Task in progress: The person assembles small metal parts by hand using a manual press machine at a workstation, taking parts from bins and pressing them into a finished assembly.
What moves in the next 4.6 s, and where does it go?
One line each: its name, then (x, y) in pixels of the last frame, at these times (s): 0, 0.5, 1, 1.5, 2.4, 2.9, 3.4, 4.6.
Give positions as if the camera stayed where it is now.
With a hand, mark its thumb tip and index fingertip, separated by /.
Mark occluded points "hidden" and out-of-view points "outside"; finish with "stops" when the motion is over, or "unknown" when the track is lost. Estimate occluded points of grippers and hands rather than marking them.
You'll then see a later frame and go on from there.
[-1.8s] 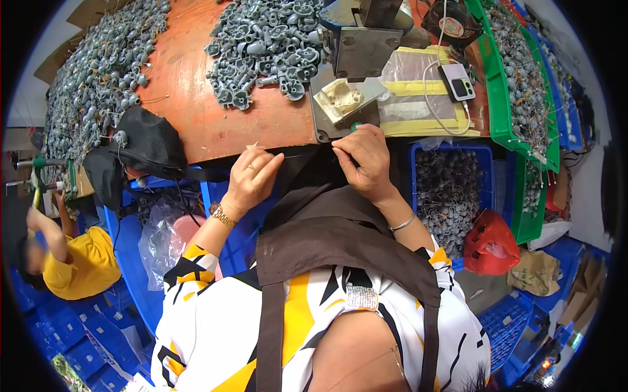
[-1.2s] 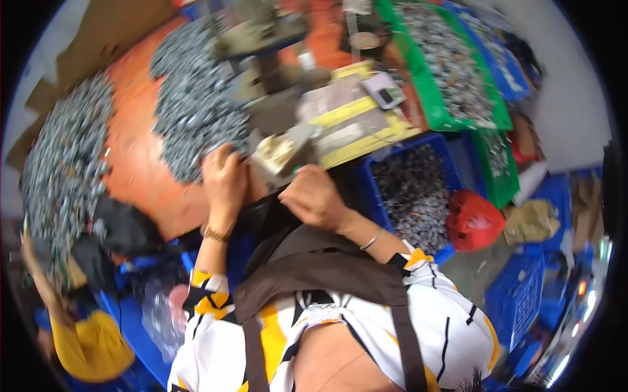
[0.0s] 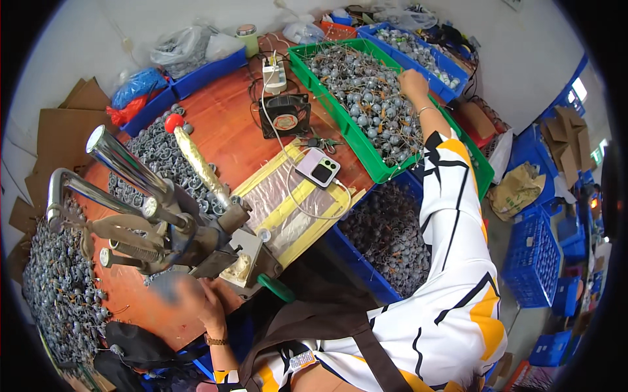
grey ball part with wire: hidden (417, 72) (307, 290) (305, 281) (293, 297) (275, 293) (273, 297) (241, 265)
grey plastic half shell: hidden (174, 282) (229, 270) (237, 266) stops
grey plastic half shell: hidden hidden hidden hidden hidden (228, 278) (258, 289) (238, 265)
left hand: (202, 279)/(194, 276) (183, 276)/(178, 269) (239, 271)/(230, 265) (247, 261)/(237, 256) (188, 277)/(181, 265) (232, 284)/(223, 269) (267, 298)/(255, 278) (239, 271)/(231, 264)
right hand: (402, 75)/(404, 79) (456, 21)/(442, 23) (333, 247)/(322, 255) (318, 271)/(308, 283) (298, 280)/(300, 286) (274, 294)/(283, 300) (269, 290)/(276, 297) (253, 269)/(246, 254)

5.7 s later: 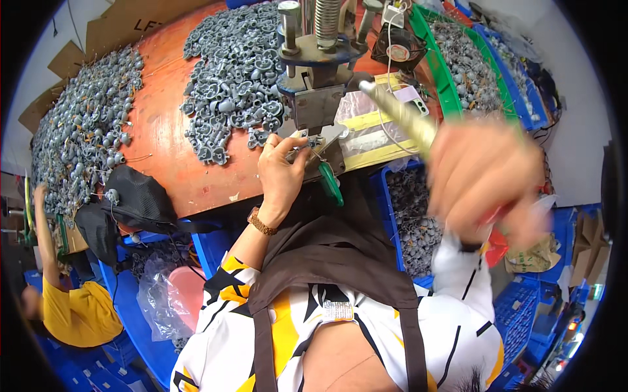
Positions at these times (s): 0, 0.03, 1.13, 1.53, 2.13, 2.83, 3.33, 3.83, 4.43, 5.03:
press lever with red knob: (412, 124) (392, 139) (318, 30) (318, 30) (318, 30) (318, 30) hidden hidden hidden hidden
grey ball part with wire: hidden hidden hidden hidden (502, 80) (477, 111) (439, 152) (355, 197) (328, 182) (318, 183)
grey plastic half shell: hidden hidden hidden (212, 158) (228, 159) (221, 159) (303, 143) stops
grey plastic half shell: hidden hidden hidden hidden hidden hidden hidden hidden (267, 152) (304, 170)
left hand: (308, 150)/(305, 141) (306, 150)/(303, 142) (74, 123)/(79, 104) (214, 159)/(205, 149) (234, 159)/(228, 149) (231, 161)/(221, 145) (311, 153)/(304, 135) (249, 141)/(248, 126) (276, 155)/(269, 142) (302, 175)/(298, 159)
right hand: (511, 256)/(464, 229) (457, 265)/(435, 241) (424, 86)/(419, 82) (468, 84)/(470, 83) (549, 43)/(543, 42) (555, 45)/(552, 39) (552, 95)/(548, 89) (401, 203)/(399, 199) (328, 181)/(337, 183) (315, 183)/(328, 187)

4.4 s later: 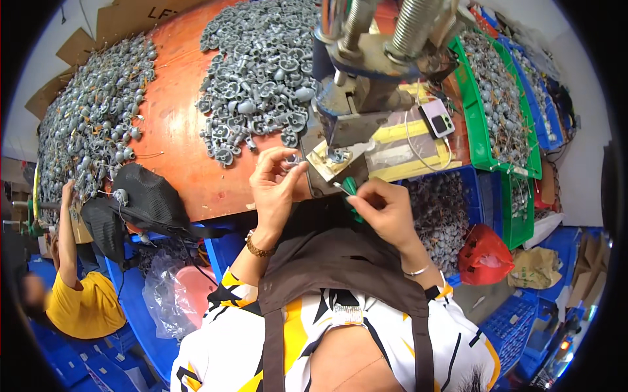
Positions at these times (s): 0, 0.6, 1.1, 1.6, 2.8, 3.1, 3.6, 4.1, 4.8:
press lever with red knob: hidden hidden hidden hidden (411, 42) (472, 196) (488, 109) (385, 32) (385, 32)
grey ball part with wire: (355, 199) (345, 200) (340, 192) (337, 183) (342, 155) (336, 157) (326, 161) hidden hidden
grey plastic half shell: (292, 161) (331, 185) (334, 191) (336, 183) (339, 153) (334, 155) (324, 162) hidden hidden
left hand: (302, 165)/(296, 151) (329, 191)/(326, 174) (315, 185)/(322, 173) (336, 194)/(331, 176) (332, 164)/(334, 154) (328, 163)/(327, 154) (324, 185)/(317, 192) (88, 126)/(86, 109) (280, 164)/(279, 153)
right hand: (355, 199)/(364, 202) (343, 200)/(355, 205) (347, 197)/(348, 181) (349, 184)/(348, 170) outside (543, 256)/(498, 225) (551, 140)/(551, 114) (472, 129)/(468, 125) (545, 93)/(539, 99)

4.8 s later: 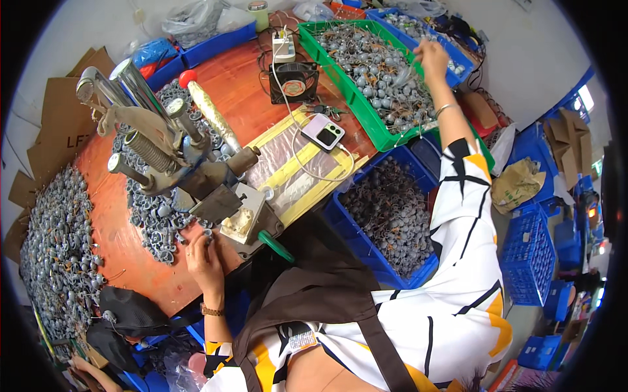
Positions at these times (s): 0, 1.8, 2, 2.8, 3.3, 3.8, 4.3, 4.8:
grey ball part with wire: (402, 76) (286, 229) (263, 243) (263, 244) (268, 247) (254, 249) (243, 217) (246, 217)
grey plastic half shell: (206, 235) (238, 221) (238, 221) (238, 221) (238, 221) (238, 221) (241, 218) (243, 218)
grey plastic half shell: hidden (182, 243) (226, 240) (247, 244) (264, 247) (252, 250) (241, 218) (243, 218)
left hand: (213, 242)/(207, 234) (190, 241)/(181, 234) (230, 248)/(218, 239) (239, 249)/(237, 235) (237, 252)/(251, 256) (236, 263)/(237, 253) (243, 227)/(235, 219) (244, 228)/(238, 219)
right hand: (424, 40)/(420, 49) (290, 231)/(298, 236) (268, 242)/(281, 247) (263, 247)/(273, 252) (270, 228)/(270, 229) (258, 241)/(260, 235) (253, 226)/(250, 209) (262, 135)/(257, 126)

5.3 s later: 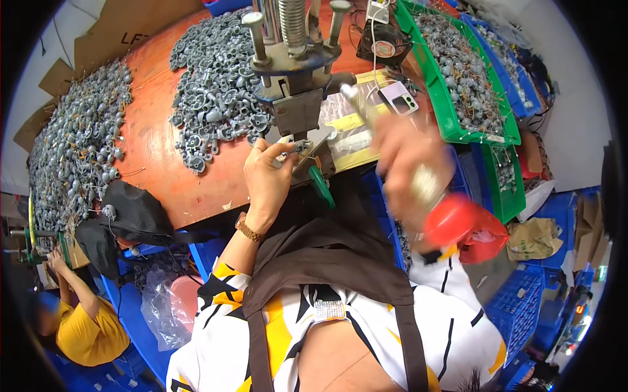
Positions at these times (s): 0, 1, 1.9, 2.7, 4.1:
press lever with red knob: (392, 147) (327, 28) (327, 28) (327, 28) hidden
grey ball part with wire: hidden hidden (500, 62) (489, 64) (318, 168)
grey plastic half shell: hidden hidden (210, 171) (287, 147) (306, 143)
left hand: (300, 156)/(297, 146) (106, 155)/(104, 142) (225, 164)/(217, 159) (299, 151)/(281, 135) (283, 156)/(286, 145)
right hand: (387, 164)/(394, 157) (477, 88)/(479, 87) (537, 57)/(530, 57) (544, 49)/(533, 41) (325, 171)/(335, 179)

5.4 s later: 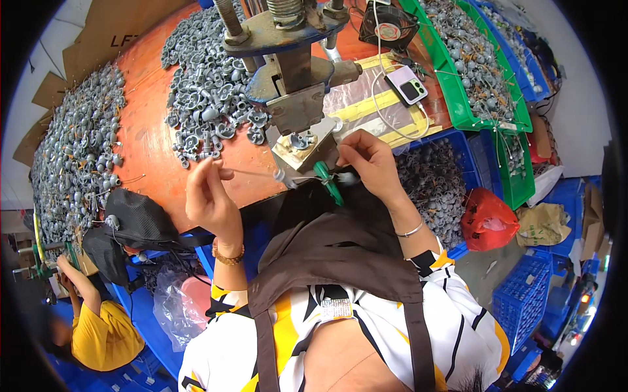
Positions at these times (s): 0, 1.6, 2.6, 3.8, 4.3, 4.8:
press lever with red knob: hidden hidden (371, 153) hidden (295, 23) (295, 23)
grey ball part with wire: (345, 178) (303, 149) (301, 143) hidden hidden hidden
grey plastic half shell: (283, 177) (298, 147) (297, 142) hidden hidden hidden
left hand: (219, 168)/(217, 158) (295, 154)/(293, 143) (293, 154)/(291, 142) (235, 147)/(221, 128) (240, 141)/(230, 131) (225, 143)/(219, 131)
right hand: (341, 152)/(340, 149) (315, 159)/(319, 154) (364, 223)/(386, 209) (496, 78)/(500, 82) (551, 31)/(543, 30) unknown

